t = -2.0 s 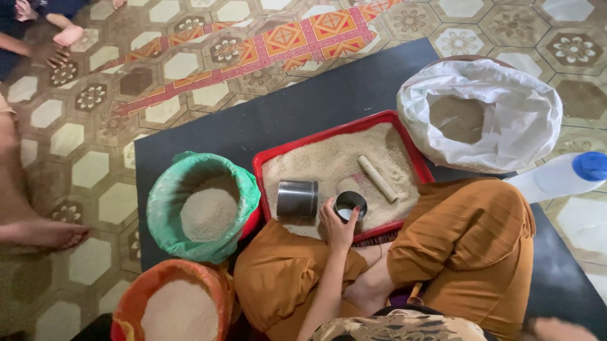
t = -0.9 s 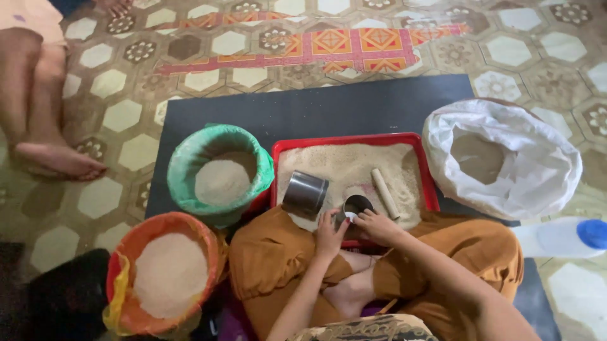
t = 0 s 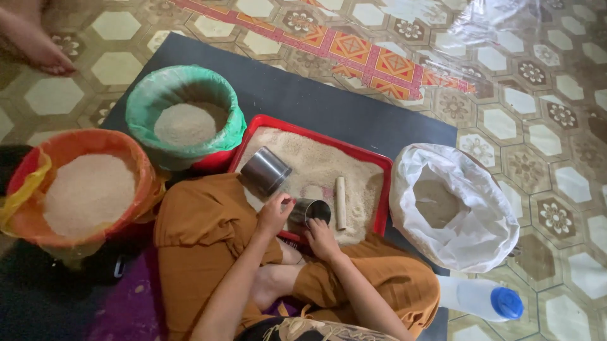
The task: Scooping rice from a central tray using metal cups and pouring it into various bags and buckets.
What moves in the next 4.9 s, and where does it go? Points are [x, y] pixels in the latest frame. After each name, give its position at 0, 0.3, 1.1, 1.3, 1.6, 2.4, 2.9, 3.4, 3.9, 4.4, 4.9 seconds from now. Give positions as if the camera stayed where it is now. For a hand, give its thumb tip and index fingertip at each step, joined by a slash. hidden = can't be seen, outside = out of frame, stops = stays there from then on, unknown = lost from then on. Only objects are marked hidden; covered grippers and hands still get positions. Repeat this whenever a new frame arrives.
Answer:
small shiny metal cup: [311, 212] [307, 208] [320, 185] [317, 163] [300, 180] [298, 199] [306, 189] [306, 189] [306, 189] [306, 189] [294, 197]
large dark steel cup: [266, 170] [258, 166] [259, 166] [257, 164] [253, 166] [268, 175] [303, 171] [266, 170] [264, 171] [256, 169] [237, 171]
pale wooden leveling stick: [340, 203] [340, 203] [340, 203] [340, 203] [340, 203] [340, 203] [330, 205] [327, 205] [329, 205] [298, 195] [333, 205]
left hand: [293, 204]/[291, 202] [279, 185]/[275, 172] [273, 195]/[258, 157] [273, 194]/[257, 155] [271, 194]/[256, 157] [277, 184]/[248, 165] [304, 207]/[301, 168] [278, 198]/[264, 166] [279, 197]/[266, 168] [280, 191]/[273, 175] [299, 217]/[292, 205]
right hand: [305, 232]/[307, 224] [304, 232]/[303, 223] [316, 210]/[314, 202] [312, 189]/[316, 182] [303, 192]/[307, 198] [295, 217]/[297, 213] [326, 216]/[334, 213] [323, 218]/[332, 214] [327, 217]/[334, 212] [309, 209]/[309, 196] [328, 225]/[340, 219]

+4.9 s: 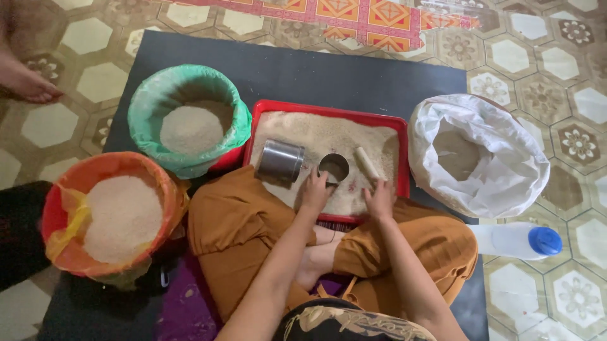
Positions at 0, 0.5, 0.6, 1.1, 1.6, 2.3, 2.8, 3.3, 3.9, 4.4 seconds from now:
small shiny metal cup: [332, 170] [249, 135] [219, 122] [164, 105] [315, 158] [326, 193] [358, 177] [359, 169] [338, 182] [338, 182]
large dark steel cup: [281, 161] [281, 161] [281, 161] [281, 161] [281, 161] [287, 163] [307, 169] [301, 167] [310, 159] [335, 154]
left hand: [336, 188]/[327, 178] [243, 133]/[226, 126] [196, 117]/[204, 114] [131, 98]/[156, 98] [309, 155]/[296, 153] [303, 182]/[281, 154] [321, 193]/[301, 159] [300, 171]/[279, 168] [320, 179]/[287, 158] [335, 185]/[328, 159]
right hand: [363, 189]/[373, 181] [357, 192]/[363, 181] [356, 192]/[363, 181] [354, 194]/[361, 183] [356, 191]/[362, 180] [331, 211]/[327, 205] [354, 188]/[355, 188] [353, 180]/[356, 179] [358, 178]/[360, 171] [369, 183]/[377, 175]

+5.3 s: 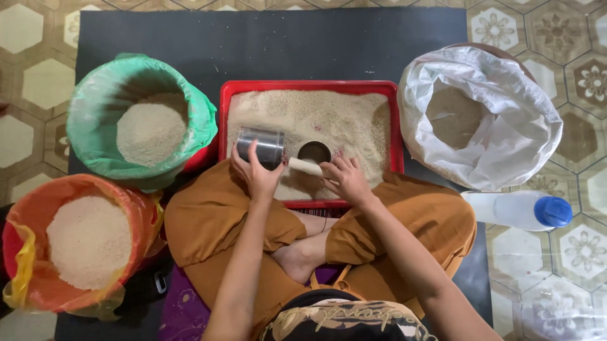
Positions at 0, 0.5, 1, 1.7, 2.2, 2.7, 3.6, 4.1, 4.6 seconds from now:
small shiny metal cup: [314, 156] [311, 157] [260, 154] [135, 128] [318, 159] [325, 161] [323, 163] [309, 172] [305, 170]
large dark steel cup: [260, 148] [244, 145] stops
pale wooden leveling stick: [313, 170] [351, 147] [346, 143] [346, 145] [343, 146] stops
yellow plastic bag of rice: [83, 242] [83, 242] [83, 242] [83, 242] [83, 242] [83, 242] [105, 215] [93, 218] [96, 220]
left hand: [285, 160]/[254, 140] [313, 181]/[305, 171] [257, 165]/[234, 161] [81, 138]/[114, 125] [322, 178]/[312, 171] [151, 184]/[145, 181] [22, 239]/[13, 239] [8, 213]/[9, 225] [18, 210]/[12, 225]
right hand: [323, 175]/[321, 162] [350, 158]/[360, 147] [344, 161]/[354, 150] [346, 161]/[353, 151] [341, 159]/[346, 150] [324, 164]/[333, 154] [322, 169]/[327, 155] [317, 171]/[314, 159] [301, 183]/[313, 154]

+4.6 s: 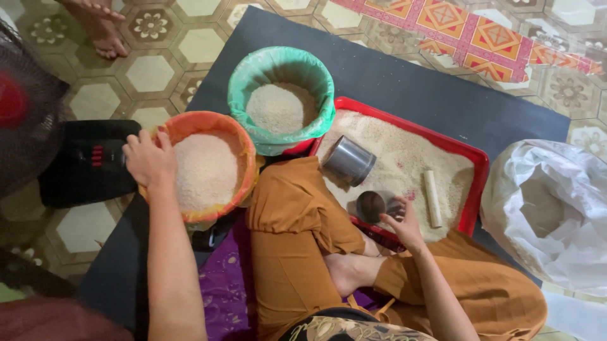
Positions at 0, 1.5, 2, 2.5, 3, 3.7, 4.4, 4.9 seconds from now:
small shiny metal cup: [376, 207] [221, 151] [210, 159] [205, 157] [270, 158] [442, 185] [344, 145] [199, 135]
left hand: [161, 132]/[150, 141] [209, 164]/[183, 160] [195, 147]/[186, 147] [153, 151]/[169, 143] [209, 157]/[202, 153] [215, 166]/[207, 160] [187, 146]/[169, 132] [159, 151]/[160, 145]
right hand: [376, 215]/[394, 195] [228, 178]/[210, 150] [204, 172]/[215, 148] [211, 144]/[220, 141] [290, 155]/[278, 134] [422, 202]/[436, 183] [331, 183]/[332, 148] [210, 163]/[196, 158]

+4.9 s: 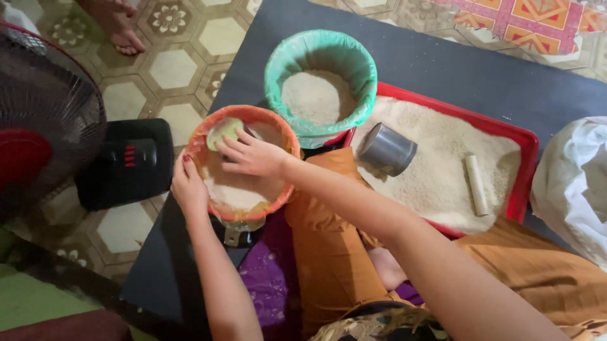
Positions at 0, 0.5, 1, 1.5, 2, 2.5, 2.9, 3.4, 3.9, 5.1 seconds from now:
small shiny metal cup: [228, 136] [246, 167] [241, 168] [239, 156] [328, 146] [470, 150] [498, 139] [255, 137] [252, 166] [240, 156]
left hand: [188, 156]/[188, 148] [212, 158]/[209, 144] [232, 181]/[225, 160] [209, 151]/[205, 147] [230, 169]/[217, 162] [239, 169]/[229, 162] [237, 170]/[226, 163] [230, 185]/[215, 163] [239, 196]/[225, 180] [192, 161]/[194, 149]
right hand: [239, 166]/[226, 161] [236, 185]/[247, 155] [233, 158]/[249, 150] [247, 141]/[245, 145] [355, 137]/[331, 133] [447, 166]/[479, 130] [471, 163]/[485, 127] [271, 167]/[238, 153] [263, 190]/[242, 160] [251, 146]/[254, 142]

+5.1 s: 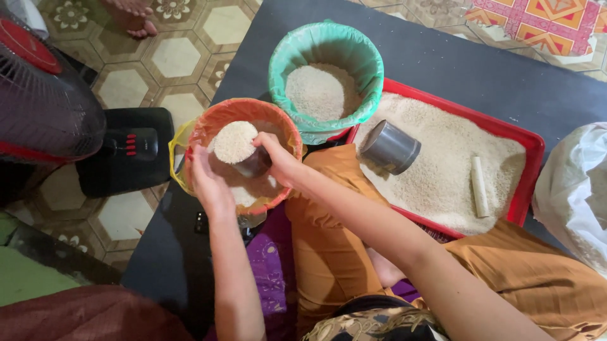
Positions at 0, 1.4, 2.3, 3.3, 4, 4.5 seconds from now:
small shiny metal cup: [242, 149] [475, 122] [474, 172] [468, 181] [473, 187] [467, 184]
large dark steel cup: [390, 148] [390, 148] [390, 148] [406, 150] [429, 150] [412, 160]
left hand: [194, 152]/[197, 141] [203, 170]/[220, 159] [309, 137]/[306, 117] [415, 177]/[417, 145] [432, 179]/[436, 164] [432, 180]/[411, 150]
right hand: [252, 138]/[255, 135] [489, 122]/[491, 111] [457, 197]/[476, 166] [455, 203]/[464, 177] [468, 205]/[470, 201] [480, 187]/[475, 189]

